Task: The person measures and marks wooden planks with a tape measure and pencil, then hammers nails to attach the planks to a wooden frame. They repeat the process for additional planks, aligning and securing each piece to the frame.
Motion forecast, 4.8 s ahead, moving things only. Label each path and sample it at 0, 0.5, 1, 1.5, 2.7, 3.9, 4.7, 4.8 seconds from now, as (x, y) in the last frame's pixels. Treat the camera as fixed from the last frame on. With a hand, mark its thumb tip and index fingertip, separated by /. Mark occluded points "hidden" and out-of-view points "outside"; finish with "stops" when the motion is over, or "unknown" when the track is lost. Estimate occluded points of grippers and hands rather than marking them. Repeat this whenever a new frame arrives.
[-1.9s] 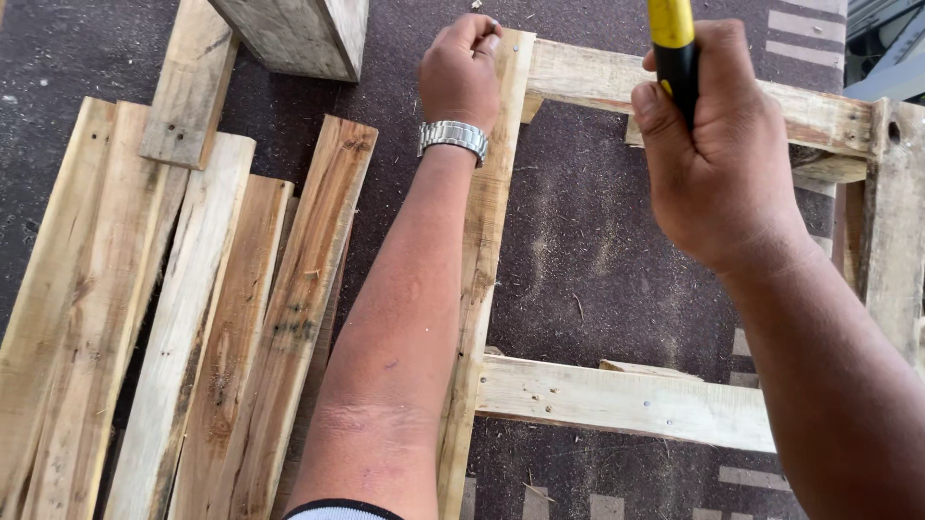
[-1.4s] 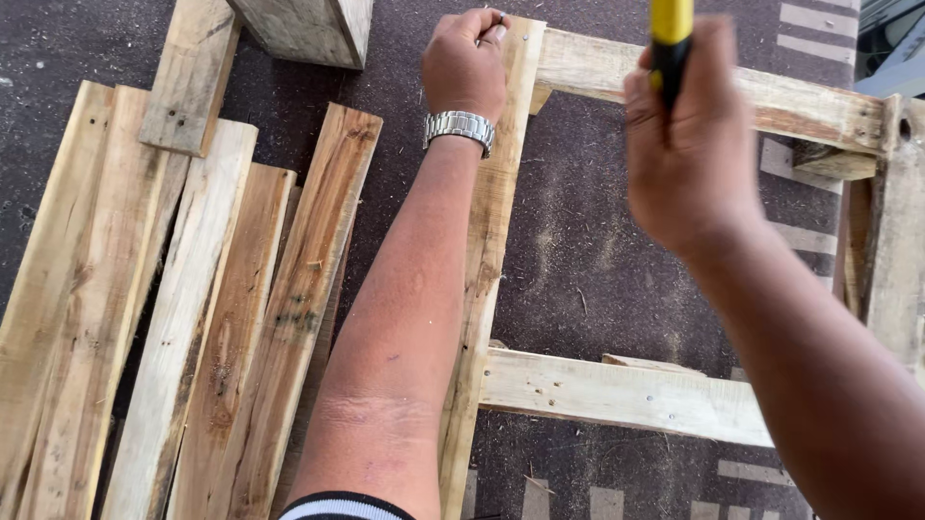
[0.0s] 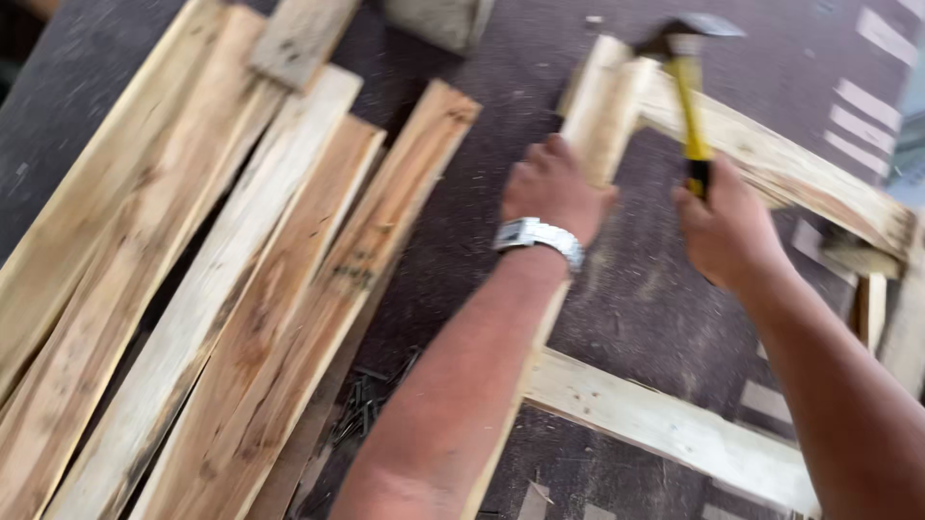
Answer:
yellow and black claw hammer: (691, 104) (725, 187) (712, 145) (696, 94) (677, 192) outside stops
long pale wooden plank: (546, 318) (550, 291) (532, 304) (526, 300) (506, 334) (492, 309) (497, 299) (494, 297)
left hand: (618, 189)/(551, 147) (615, 124)/(588, 69) (603, 163)/(565, 159) (596, 160)/(559, 159) (590, 158)/(542, 135) (454, 338)/(477, 283) (454, 336)/(481, 277) (446, 334)/(474, 274)
right hand: (680, 183)/(696, 176) (702, 246)/(706, 247) (758, 113)/(753, 128) (708, 180)/(712, 190) (695, 291)/(701, 291) outside outside outside

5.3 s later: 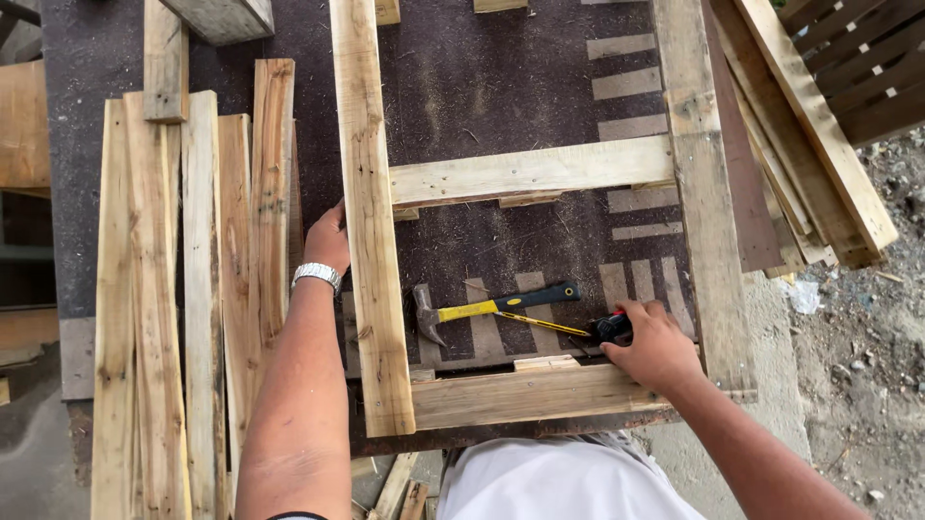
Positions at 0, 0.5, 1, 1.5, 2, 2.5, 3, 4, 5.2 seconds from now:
black and red tape measure: (614, 329) (621, 318) (519, 398) (513, 404) (406, 443) (343, 315) (490, 368) (362, 394) (372, 257)
yellow pencil: (542, 324) (542, 324) (542, 324) (542, 324) (542, 324) (542, 324) (538, 322) (531, 320) (518, 203)
left hand: (360, 214)/(349, 195) (439, 279)/(447, 263) (524, 400)/(513, 370) (521, 410)/(508, 379) (409, 401)/(417, 428) (335, 285)/(350, 311) (496, 335)/(492, 346) (363, 349)/(379, 366) (352, 221)/(355, 228)
right hand: (607, 351)/(626, 305) (606, 341)/(626, 294) (570, 406)/(528, 368) (530, 410)/(516, 394) (470, 77)/(473, 59) (482, 291)/(472, 270) (495, 329)/(490, 324) (560, 342)/(559, 321) (524, 225)/(519, 231)

